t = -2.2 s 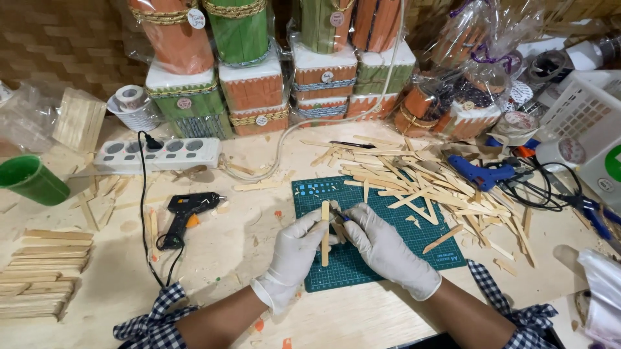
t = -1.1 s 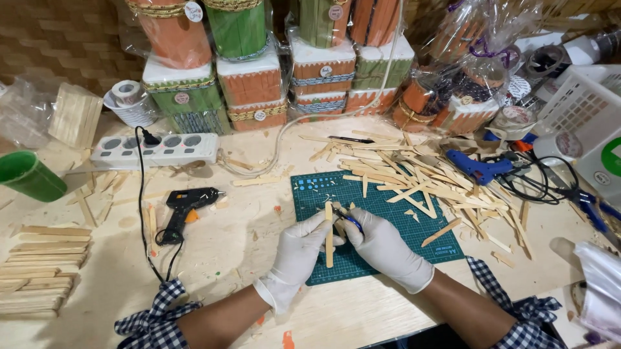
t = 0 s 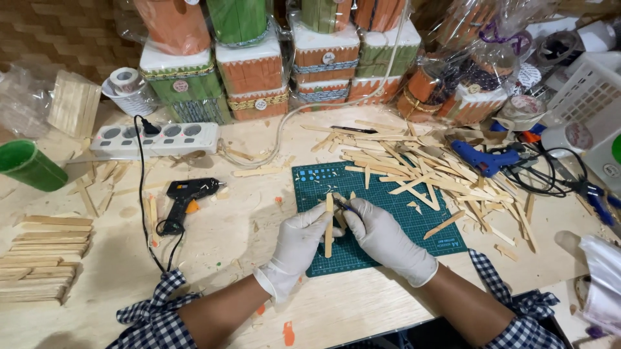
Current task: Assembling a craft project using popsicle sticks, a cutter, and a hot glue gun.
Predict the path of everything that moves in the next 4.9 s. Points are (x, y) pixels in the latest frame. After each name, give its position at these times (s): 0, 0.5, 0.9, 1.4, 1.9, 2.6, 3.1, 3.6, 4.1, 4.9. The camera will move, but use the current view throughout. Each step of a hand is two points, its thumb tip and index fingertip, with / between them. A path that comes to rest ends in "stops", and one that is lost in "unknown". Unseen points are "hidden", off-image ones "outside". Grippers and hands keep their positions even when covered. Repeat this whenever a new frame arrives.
wooden popsicle stick: (329, 225) (330, 224) (331, 226) (315, 208) (309, 222) (312, 219) (313, 223) (315, 226) (318, 229) (321, 231)
blue-handled cutting pliers: (347, 208) (346, 206) (347, 209) (365, 191) (330, 200) (337, 213) (339, 212) (338, 212) (343, 216) (342, 215)
left hand: (330, 215)/(330, 203) (332, 214)/(332, 201) (334, 216)/(336, 202) (315, 208)/(326, 204) (310, 202)/(313, 197) (315, 203)/(318, 195) (318, 204)/(320, 196) (322, 205)/(324, 197) (323, 209)/(325, 201) (326, 211)/(327, 203)
right hand: (344, 212)/(345, 211) (347, 207)/(342, 210) (344, 213)/(347, 215) (362, 196)/(353, 199) (334, 207)/(336, 208) (331, 217)/(329, 206) (334, 212)/(330, 207) (335, 214)/(334, 221) (336, 216)/(338, 222) (336, 217)/(340, 219)

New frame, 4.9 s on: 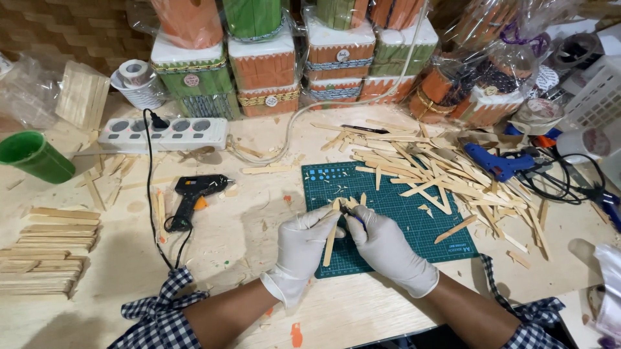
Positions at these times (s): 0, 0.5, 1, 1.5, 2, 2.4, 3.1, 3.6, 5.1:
wooden popsicle stick: (332, 233) (327, 232) (329, 231) (330, 235) (337, 212) (344, 189) (321, 205) (331, 219) (333, 227)
blue-handled cutting pliers: (353, 217) (348, 211) (350, 209) (350, 213) (369, 202) (404, 182) (370, 205) (350, 212) (357, 216)
left hand: (338, 213)/(338, 205) (334, 212)/(334, 201) (337, 211)/(337, 202) (339, 213)/(339, 205) (344, 215)/(347, 211) (289, 175)/(314, 172) (317, 194)/(327, 194) (334, 207)/(332, 197) (343, 212)/(337, 197)
right hand: (347, 219)/(351, 220) (346, 214)/(340, 213) (350, 214)/(345, 216) (350, 216)/(347, 219) (347, 208)/(346, 206) (377, 186)/(377, 190) (371, 199)/(355, 203) (355, 213)/(338, 206) (351, 216)/(352, 223)

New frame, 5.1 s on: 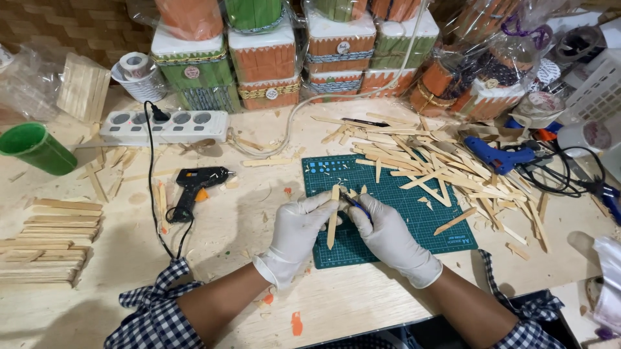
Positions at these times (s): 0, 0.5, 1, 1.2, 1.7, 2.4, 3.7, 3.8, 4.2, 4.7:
wooden popsicle stick: (333, 217) (287, 181) (269, 186) (271, 196) (284, 199) (285, 203) (290, 210) (290, 212) stops
blue-handled cutting pliers: (357, 207) (373, 198) (328, 160) (322, 192) (319, 194) (316, 211) (315, 204) stops
left hand: (343, 202)/(337, 188) (284, 179)/(292, 174) (271, 188)/(278, 187) (273, 189)/(281, 191) (286, 195)/(291, 198) (289, 202)/(291, 202) (294, 200)/(299, 196) stops
right hand: (351, 207)/(352, 213) (371, 207)/(358, 188) (329, 168)/(319, 166) (327, 187)/(309, 192) (319, 201)/(308, 191) (310, 215)/(306, 206) (313, 212)/(310, 200) (312, 213)/(311, 205) (314, 213)/(305, 201) (315, 212)/(311, 201)

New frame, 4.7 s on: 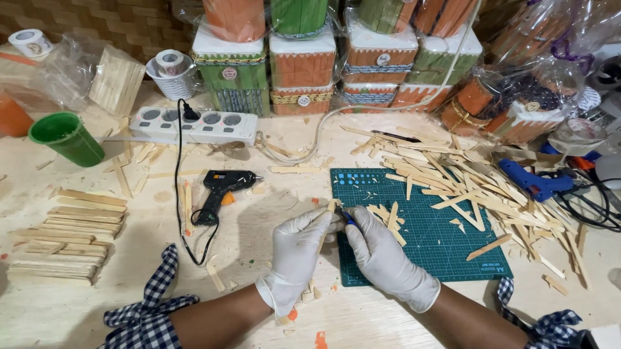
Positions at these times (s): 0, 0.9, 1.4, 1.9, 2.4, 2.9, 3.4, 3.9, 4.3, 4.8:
wooden popsicle stick: (324, 227) (324, 228) (323, 231) (324, 232) (319, 214) (322, 219) (321, 228) (322, 227) (320, 228) (323, 224)
left hand: (330, 215)/(333, 208) (329, 214)/(333, 206) (329, 214)/(332, 210) (333, 216)/(339, 215) (315, 199)/(325, 217) (327, 211)/(326, 212) stops
right hand: (348, 227)/(342, 215) (346, 226)/(343, 217) (346, 229)/(340, 215) (348, 224)/(347, 218) (351, 213)/(342, 223) (347, 231)/(353, 225) (348, 229)/(354, 224) (348, 227)/(353, 224) (346, 228)/(352, 226) (346, 229)/(350, 214)

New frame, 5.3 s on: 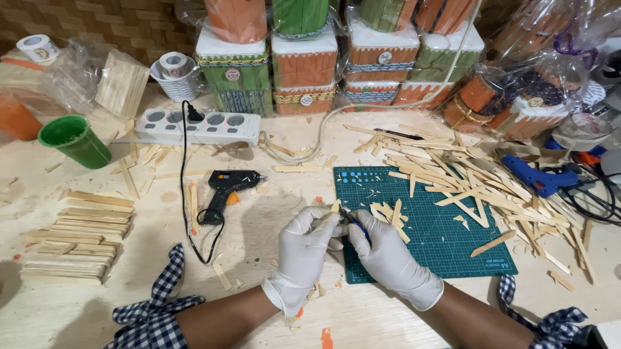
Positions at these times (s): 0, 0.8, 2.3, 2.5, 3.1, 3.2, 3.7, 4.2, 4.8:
wooden popsicle stick: (330, 223) (327, 223) (328, 232) (328, 233) (331, 235) (331, 237) (329, 218) (354, 205) (349, 205)
blue-handled cutting pliers: (355, 223) (352, 221) (353, 223) (353, 224) (357, 225) (358, 226) (361, 221) (404, 184) (400, 188)
left hand: (336, 217)/(336, 216) (334, 214)/(334, 213) (335, 218)/(336, 219) (335, 218)/(335, 219) (339, 221)/(338, 221) (343, 219)/(340, 222) (327, 199)/(323, 196) (345, 216)/(342, 212) (343, 216)/(340, 208)
right hand: (352, 225)/(354, 233) (350, 230)/(344, 211) (352, 230)/(344, 214) (352, 231)/(342, 213) (353, 228)/(352, 229) (355, 227)/(349, 227) (331, 241)/(336, 219) (376, 196)/(374, 186) (378, 199)/(377, 192)

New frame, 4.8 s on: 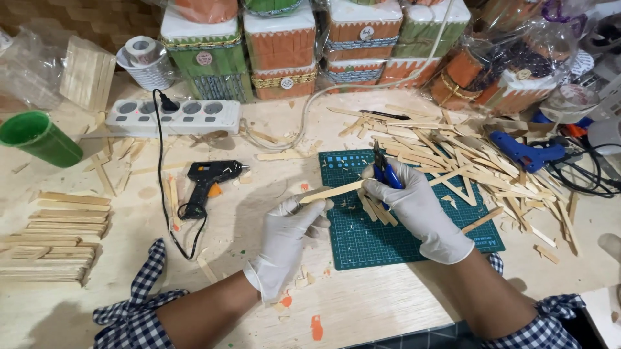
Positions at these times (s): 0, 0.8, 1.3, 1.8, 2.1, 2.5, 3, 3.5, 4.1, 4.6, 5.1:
wooden popsicle stick: (333, 192) (320, 177) (323, 177) (325, 179) (327, 180) (325, 186) stops
blue-handled cutting pliers: (384, 172) (357, 198) (347, 202) (348, 203) (350, 204) (350, 210) (346, 210) (345, 211) (348, 213) (339, 207) (337, 209)
left hand: (327, 204)/(324, 195) (305, 188)/(306, 184) (305, 191)/(307, 187) (307, 189)/(309, 189) (309, 190)/(312, 186) (320, 197)/(321, 197) (320, 190)/(319, 195) (321, 191)/(321, 198) (329, 194)/(324, 203) (323, 191)/(319, 197) (322, 191)/(318, 199)
right hand: (363, 184)/(361, 176) (354, 204)/(359, 200) (346, 207)/(348, 205) (343, 205)/(339, 196) (344, 206)/(338, 207) (342, 210)/(335, 212) (342, 212)/(333, 212) (341, 211)/(333, 212) (345, 214)/(340, 217) (341, 209)/(327, 214) (343, 211)/(330, 219)

